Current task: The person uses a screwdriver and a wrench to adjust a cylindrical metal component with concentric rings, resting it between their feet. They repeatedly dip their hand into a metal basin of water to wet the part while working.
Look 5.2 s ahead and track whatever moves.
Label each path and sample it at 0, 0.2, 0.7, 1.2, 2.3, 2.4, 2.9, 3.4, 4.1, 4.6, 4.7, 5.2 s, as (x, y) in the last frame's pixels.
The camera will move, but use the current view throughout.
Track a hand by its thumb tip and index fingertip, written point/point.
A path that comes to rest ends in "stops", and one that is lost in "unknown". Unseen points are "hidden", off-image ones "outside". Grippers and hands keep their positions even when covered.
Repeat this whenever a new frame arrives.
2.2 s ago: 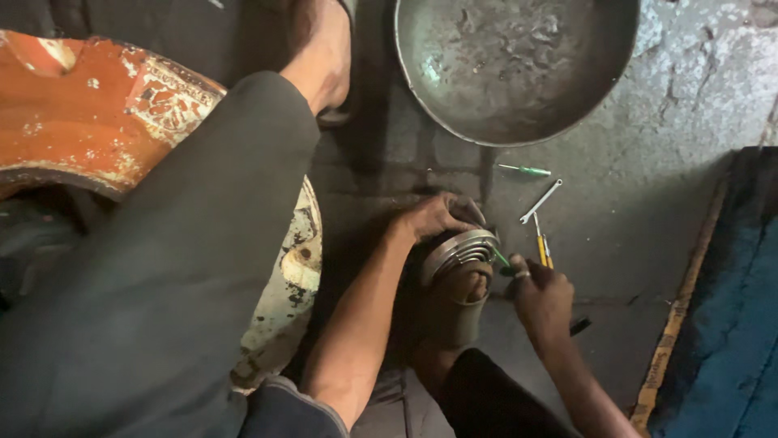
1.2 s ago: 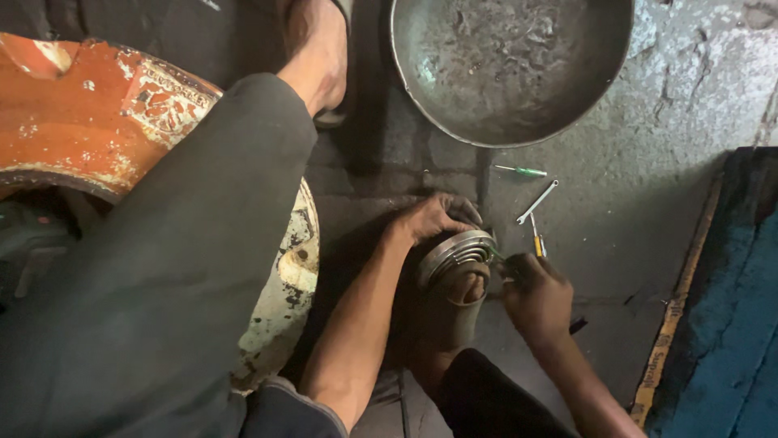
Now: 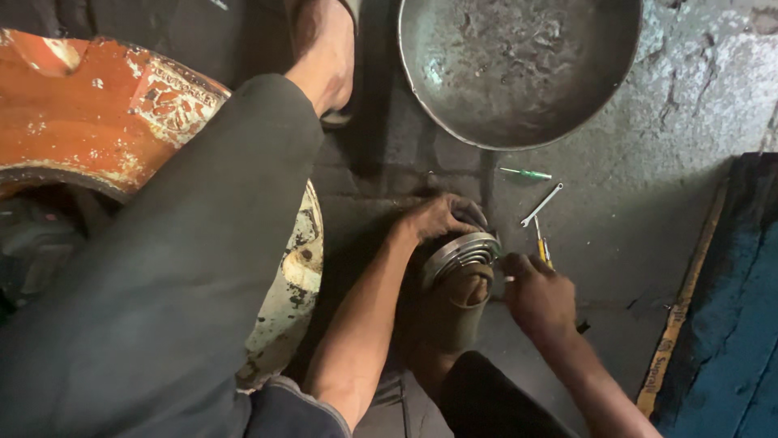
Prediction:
right hand: (515, 273)/(507, 261) (514, 255)/(513, 258) (520, 264)/(513, 254) (522, 263)/(512, 256) (515, 264)/(507, 261) (517, 267)/(508, 261) (515, 272)/(508, 256) (515, 276)/(506, 256) (517, 258)/(505, 265) (513, 264)/(510, 262) (517, 269)/(519, 256) (519, 275)/(519, 268)

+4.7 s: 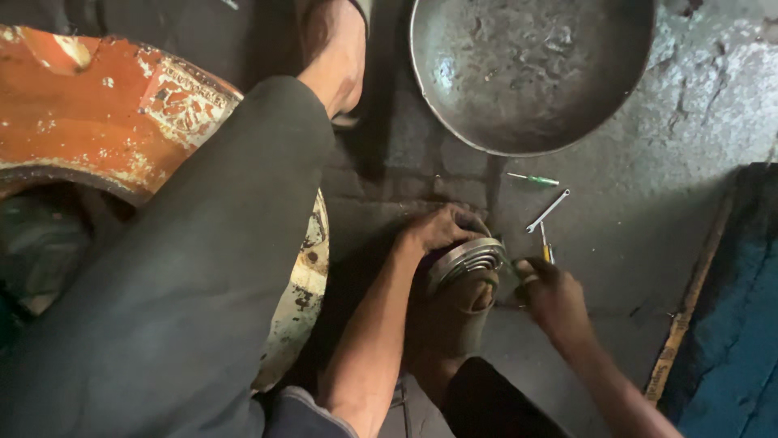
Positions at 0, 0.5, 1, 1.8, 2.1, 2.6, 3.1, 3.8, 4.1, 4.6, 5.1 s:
right hand: (522, 275)/(524, 262) (524, 281)/(523, 273) (523, 278)/(528, 261) (530, 274)/(520, 268) (525, 265)/(526, 279) (533, 269)/(525, 269) (525, 272)/(507, 279) (515, 273)/(508, 278) (521, 268)/(515, 277) stops

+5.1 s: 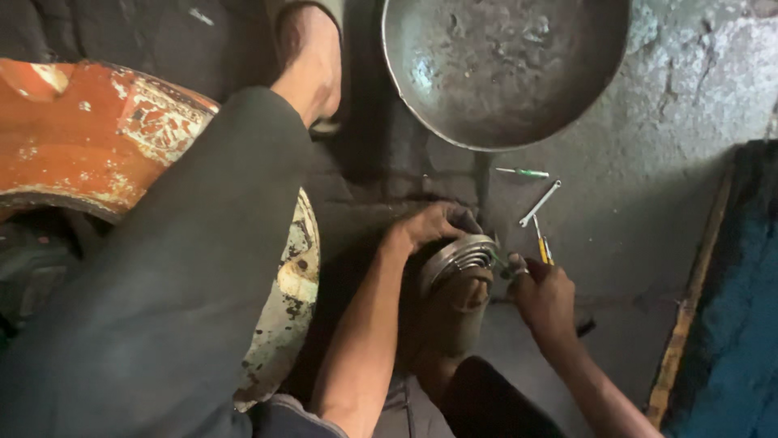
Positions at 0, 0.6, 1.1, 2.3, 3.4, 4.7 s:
round metal component with concentric rings: (458, 258) (457, 258) (474, 243) (468, 241) (468, 240) (469, 249)
small green screwdriver: (502, 264) (505, 267) (506, 268) (501, 261) (489, 247) (523, 213)
small silver wrench: (540, 203) (540, 203) (540, 203) (540, 203) (540, 203) (513, 213)
left hand: (472, 240)/(478, 233) (469, 240)/(477, 234) (477, 254)/(464, 219) (474, 242)/(466, 213) (472, 245)/(463, 215) (477, 251)/(466, 225)
right hand: (513, 258)/(514, 270) (509, 270)/(519, 264) (500, 267)/(508, 259) (500, 267)/(506, 255) (504, 271)/(496, 265) (521, 228)/(508, 215)

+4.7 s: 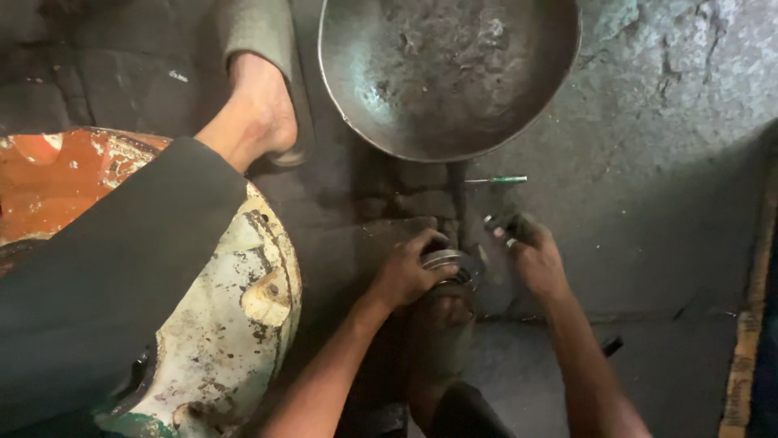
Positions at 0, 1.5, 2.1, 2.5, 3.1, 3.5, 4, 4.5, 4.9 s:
small green screwdriver: (511, 225) (493, 194) (505, 203) (506, 203) (497, 200) (493, 202) (495, 227) (439, 215) (509, 231)
small silver wrench: (496, 226) (469, 223) (470, 233) (469, 231) (461, 231) (458, 234) (462, 243) (416, 217) (428, 227)
right hand: (510, 241)/(494, 228) (473, 210)/(474, 205) (484, 212)/(483, 223) (486, 208)/(483, 215) (476, 208)/(478, 221) (469, 207)/(472, 219) (477, 225)/(475, 242) (425, 232)/(434, 227) (536, 265)/(549, 234)

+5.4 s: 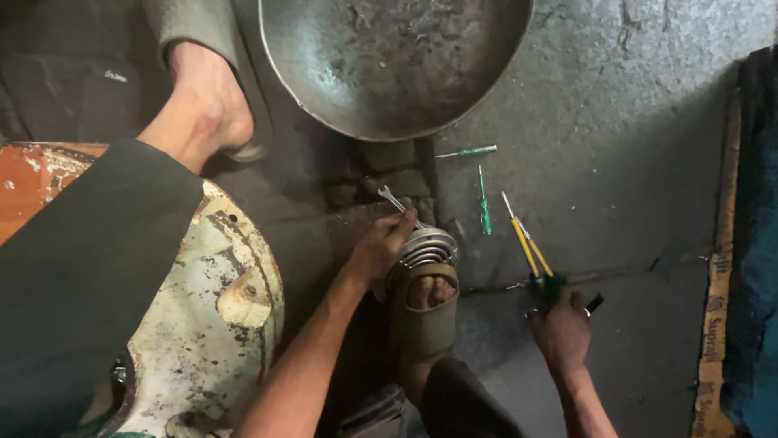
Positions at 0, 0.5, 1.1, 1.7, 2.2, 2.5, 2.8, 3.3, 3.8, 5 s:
small silver wrench: (399, 206) (403, 205) (405, 204) (411, 202) (414, 196) (418, 193) (417, 191) (415, 187) (438, 191) (443, 190)
long yellow screwdriver with green handle: (528, 253) (483, 310) (461, 317) (442, 320) (415, 351) (400, 365) (425, 370) (418, 392) (410, 382) (404, 378)
left hand: (412, 214)/(421, 232) (422, 217)/(420, 233) (424, 215)/(423, 234) (427, 209)/(424, 235) (431, 197)/(428, 224) (429, 209)/(428, 218) (428, 204)/(420, 202) (428, 197)/(416, 194) (435, 204)/(430, 194) (440, 198)/(435, 201)
right hand: (533, 308)/(561, 293) (523, 367)/(526, 323) (504, 375)/(510, 326) (535, 335)/(536, 310) (537, 359)/(520, 303) (533, 353)/(512, 302) (532, 355)/(516, 311) (525, 352)/(510, 300) (530, 341)/(514, 308) (527, 344)/(513, 303)

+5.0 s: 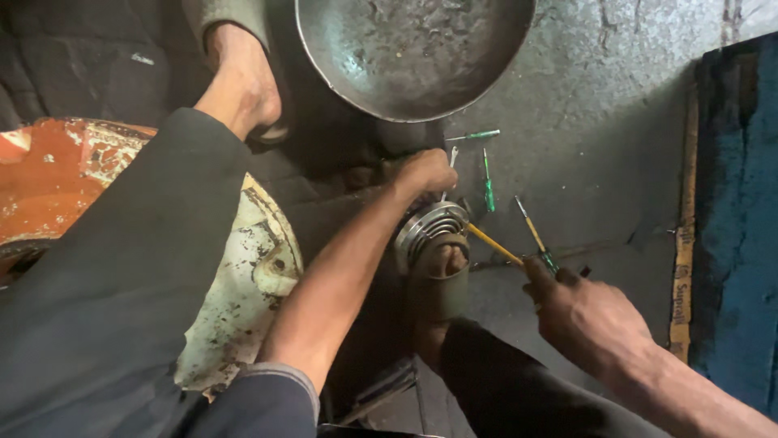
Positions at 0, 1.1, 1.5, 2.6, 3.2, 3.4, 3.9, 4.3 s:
round metal component with concentric rings: (433, 230) (435, 228) (436, 226) (444, 209) (446, 212) (447, 213) (446, 211) (437, 218)
small silver wrench: (449, 174) (443, 170) (427, 173) (435, 161) (432, 166) (432, 166) (427, 166) (412, 174)
long yellow screwdriver with green handle: (508, 254) (506, 253) (503, 251) (509, 239) (507, 244) (509, 245) (504, 244) (520, 258)
left hand: (447, 181)/(441, 184) (448, 183)/(445, 180) (433, 180)/(438, 186) (445, 172)/(441, 175) (440, 162)/(438, 179) (439, 165)/(440, 181) (433, 170)/(436, 180) (422, 185)/(417, 186)
right hand: (541, 294)/(525, 263) (538, 291)/(531, 267) (546, 297)/(526, 266) (551, 280)/(544, 260) (543, 277)/(534, 262) (546, 279)/(538, 268) (544, 278)/(533, 266) (537, 301)/(539, 285)

